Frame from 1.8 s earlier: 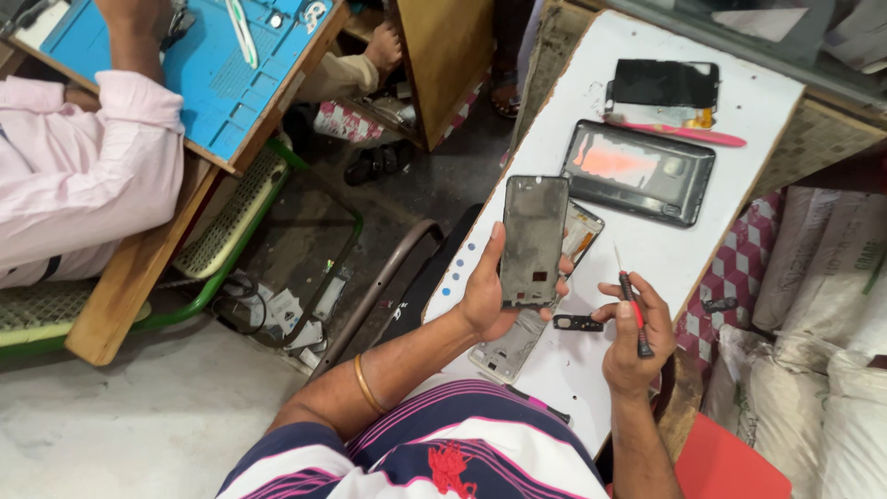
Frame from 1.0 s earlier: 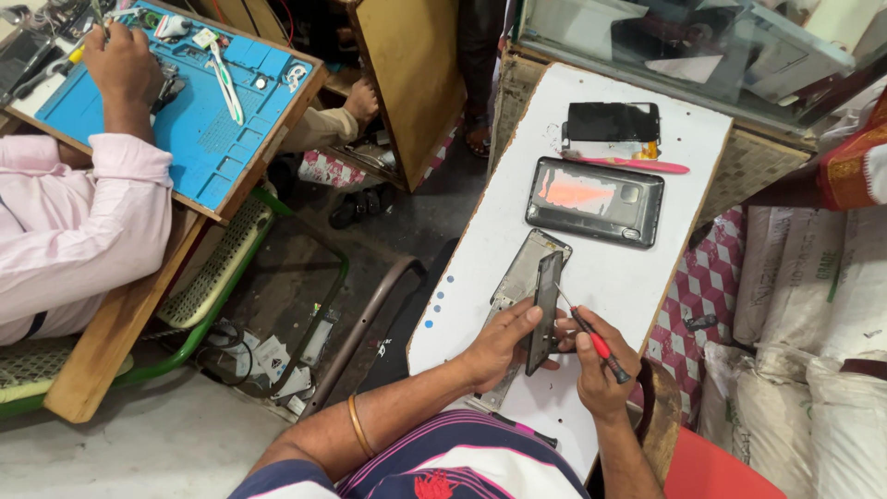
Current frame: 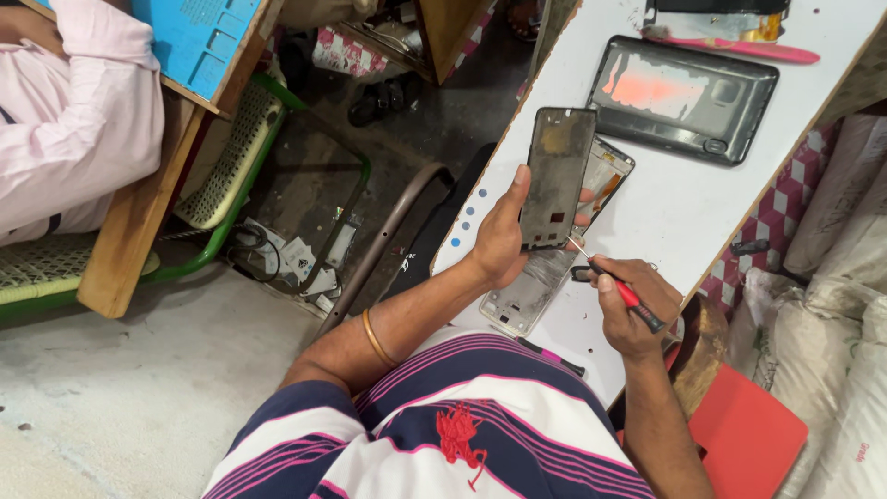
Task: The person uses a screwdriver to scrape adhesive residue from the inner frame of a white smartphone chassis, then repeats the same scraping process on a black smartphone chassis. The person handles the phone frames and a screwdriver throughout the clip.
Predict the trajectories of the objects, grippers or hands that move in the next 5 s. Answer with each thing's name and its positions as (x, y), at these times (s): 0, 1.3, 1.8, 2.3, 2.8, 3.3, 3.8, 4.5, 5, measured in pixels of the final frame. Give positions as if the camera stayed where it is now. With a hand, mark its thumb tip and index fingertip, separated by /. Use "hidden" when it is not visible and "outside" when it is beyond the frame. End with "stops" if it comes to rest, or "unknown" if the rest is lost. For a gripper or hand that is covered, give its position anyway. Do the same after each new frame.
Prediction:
black and grey smartphone chassis: (557, 177) (593, 206) (593, 254) (581, 249) (559, 222) (571, 239) (572, 238) (570, 236) (562, 222)
red and black screwdriver: (621, 288) (613, 293) (647, 276) (653, 279) (643, 270) (636, 269) (632, 265) stops
left hand: (520, 169)/(578, 175) (553, 191)/(607, 203) (564, 232)/(601, 262) (558, 230)/(599, 250) (535, 213)/(583, 224) (560, 233)/(594, 236) (555, 225)/(595, 227) (542, 213)/(604, 231) (538, 211)/(593, 216)
right hand: (604, 272)/(600, 257) (594, 285)/(587, 268) (631, 277)/(636, 249) (636, 264)/(645, 244) (625, 256)/(626, 238) (607, 257)/(613, 239) (604, 254)/(612, 234) (600, 250)/(611, 229) (578, 271)/(605, 228)

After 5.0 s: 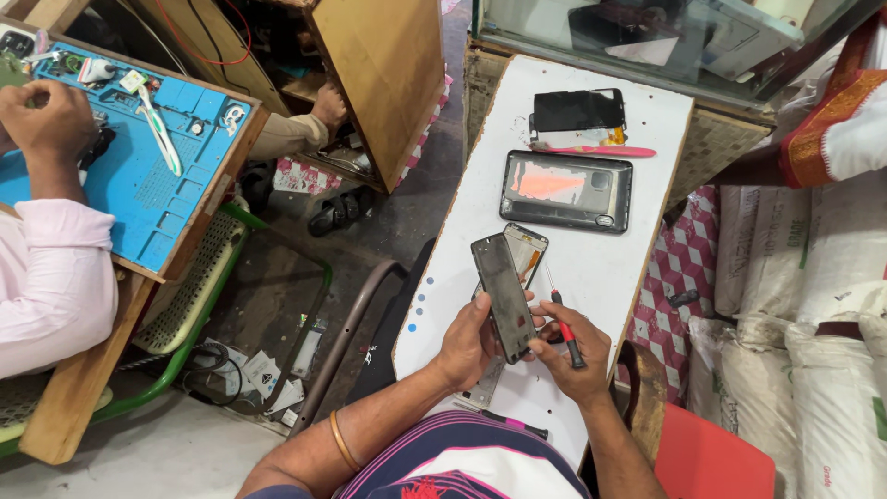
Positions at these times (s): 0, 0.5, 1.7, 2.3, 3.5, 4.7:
black and grey smartphone chassis: (503, 297) (504, 295) (542, 299) (545, 298) (527, 311) (522, 309)
red and black screwdriver: (565, 326) (564, 334) (587, 328) (587, 327) (564, 339) (554, 344)
left hand: (480, 290)/(529, 288) (471, 280)/(535, 292) (505, 304)/(517, 285) (506, 305)/(515, 294) (507, 311)/(504, 287) (535, 337)/(525, 269)
right hand: (524, 338)/(540, 297) (520, 351)/(542, 306) (571, 314)/(561, 304) (571, 316)/(560, 308) (545, 331)/(552, 325) (534, 335)/(540, 322)

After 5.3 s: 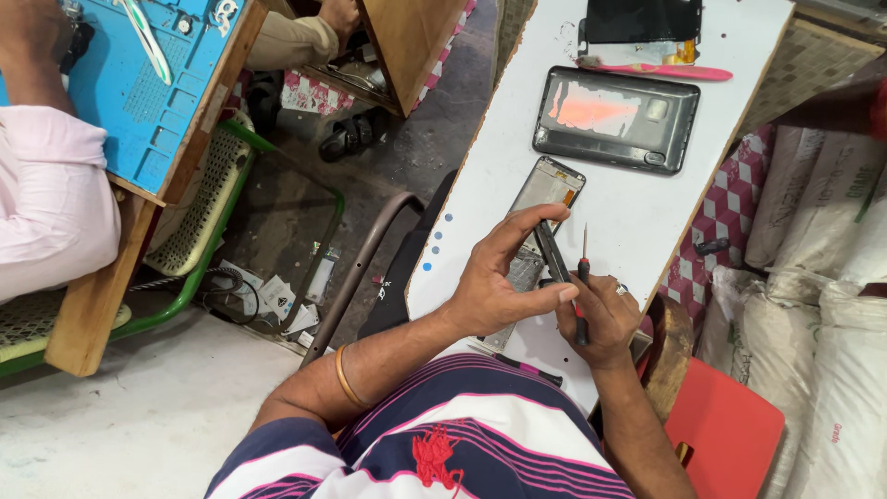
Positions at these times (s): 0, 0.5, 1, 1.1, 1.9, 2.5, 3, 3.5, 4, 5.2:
black and grey smartphone chassis: (552, 255) (552, 264) (539, 256) (536, 251) (490, 249) (517, 281) (525, 291) (514, 279) (516, 277) (496, 195)
red and black screwdriver: (582, 291) (580, 296) (595, 291) (600, 288) (610, 290) (587, 292) (580, 295) (597, 288) (597, 292) (565, 310)
left hand: (567, 294)/(561, 212) (576, 316)/(557, 211) (564, 299)/(546, 208) (560, 296)/(539, 203) (440, 179)/(518, 175) (494, 204)/(563, 222) (510, 217)/(572, 236) (494, 209)/(558, 217) (503, 214)/(554, 216) (453, 148)/(512, 131)
right hand: (564, 286)/(571, 273) (559, 289)/(565, 277) (574, 279)/(582, 264) (584, 275)/(587, 259) (596, 281)/(597, 258) (574, 290)/(577, 268) (562, 293)/(567, 271) (582, 282)/(584, 259) (583, 285)/(584, 266) (551, 302)/(546, 290)

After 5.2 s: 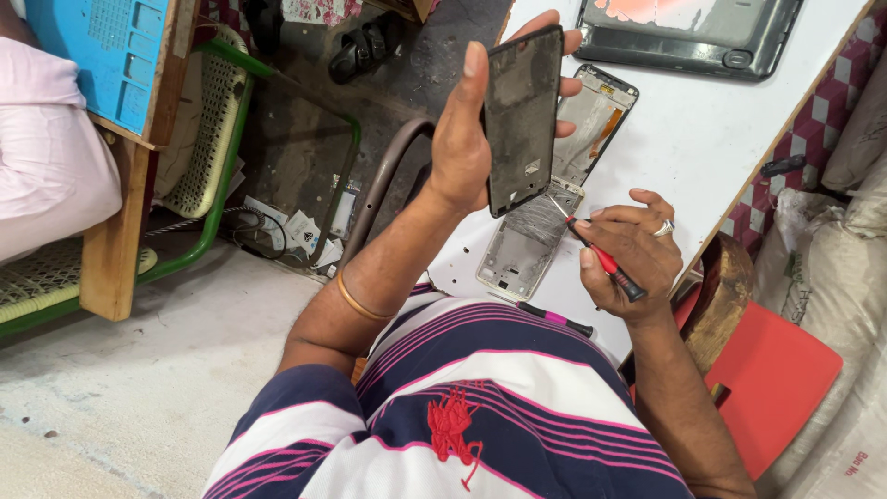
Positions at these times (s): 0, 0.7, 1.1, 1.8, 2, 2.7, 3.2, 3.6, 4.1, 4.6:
black and grey smartphone chassis: (523, 119) (542, 148) (560, 192) (572, 229) (564, 226) (564, 221) (557, 212) (561, 216) stops
red and black screwdriver: (601, 254) (587, 275) (586, 267) (616, 244) (614, 240) (622, 231) (653, 228) (643, 232) (644, 236) (645, 241)
left hand: (466, 59)/(544, 30) (487, 77)/(558, 49) (511, 113)/(590, 105) (546, 153)/(618, 156) (543, 147)/(611, 150) (534, 139)/(607, 141) (517, 129)/(593, 123) (524, 133)/(601, 128) (526, 139)/(602, 134) (530, 145)/(603, 140)
right hand: (585, 245)/(580, 231) (572, 267)/(563, 253) (569, 263)/(569, 239) (598, 245)/(609, 217) (600, 237)/(612, 209) (608, 231)/(620, 204) (640, 222)/(650, 195) (629, 224)/(639, 197) (629, 229)/(638, 202) (631, 230)/(637, 205)

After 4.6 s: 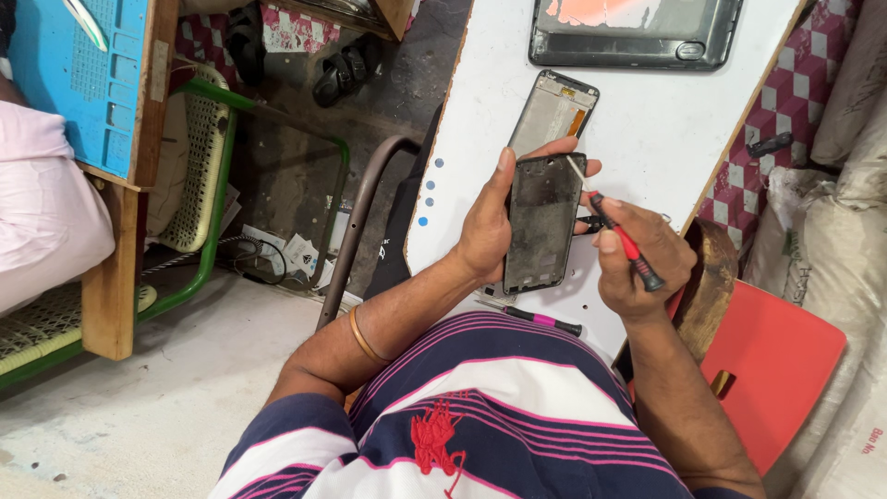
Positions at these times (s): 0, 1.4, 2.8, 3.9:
black and grey smartphone chassis: (543, 222) (528, 158) (539, 149) (573, 204)
red and black screwdriver: (624, 236) (612, 220) (614, 219) (611, 231)
left hand: (501, 152)/(574, 140) (465, 85)/(545, 59) (484, 103)/(569, 96) (546, 159)/(609, 167)
right hand: (609, 226)/(611, 201) (551, 245)/(577, 217) (554, 240)/(582, 213) (606, 241)/(612, 204)

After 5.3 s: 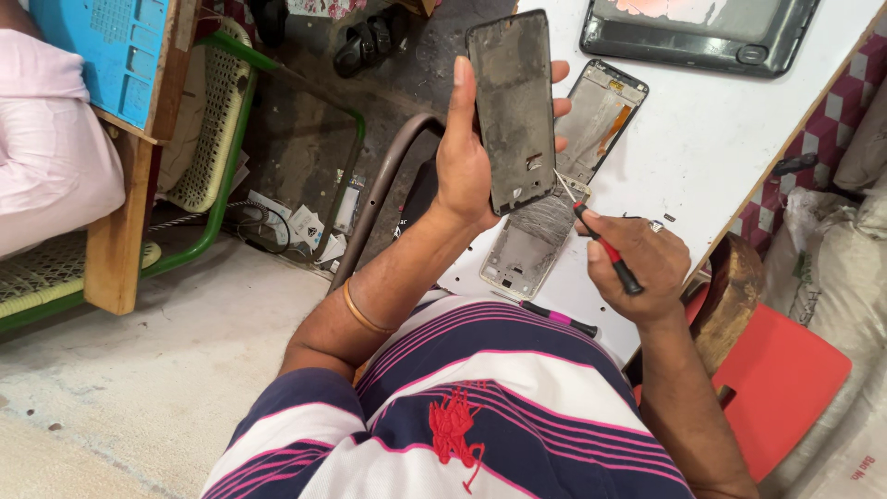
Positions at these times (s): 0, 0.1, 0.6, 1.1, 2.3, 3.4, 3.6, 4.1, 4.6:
black and grey smartphone chassis: (516, 111) (518, 124) (554, 208) (563, 218) (545, 189) (546, 172) (549, 175) (538, 149) (548, 148)
red and black screwdriver: (603, 241) (599, 240) (631, 226) (628, 238) (666, 216) (620, 249) (612, 256) (627, 255) (586, 268)
left hand: (457, 73)/(543, 55) (463, 81)/(546, 65) (519, 151)/(592, 157) (534, 167)/(597, 173) (502, 134)/(585, 134) (510, 128)/(577, 122) (517, 134)/(580, 129) (490, 100)/(569, 100) (501, 106)/(573, 101)
right hand: (593, 237)/(591, 215) (587, 236)/(588, 213) (621, 221)/(628, 196) (618, 234)/(626, 208) (643, 212)/(665, 197) (598, 244)/(601, 232) (583, 249)/(596, 235) (606, 253)/(615, 231) (561, 269)/(570, 247)

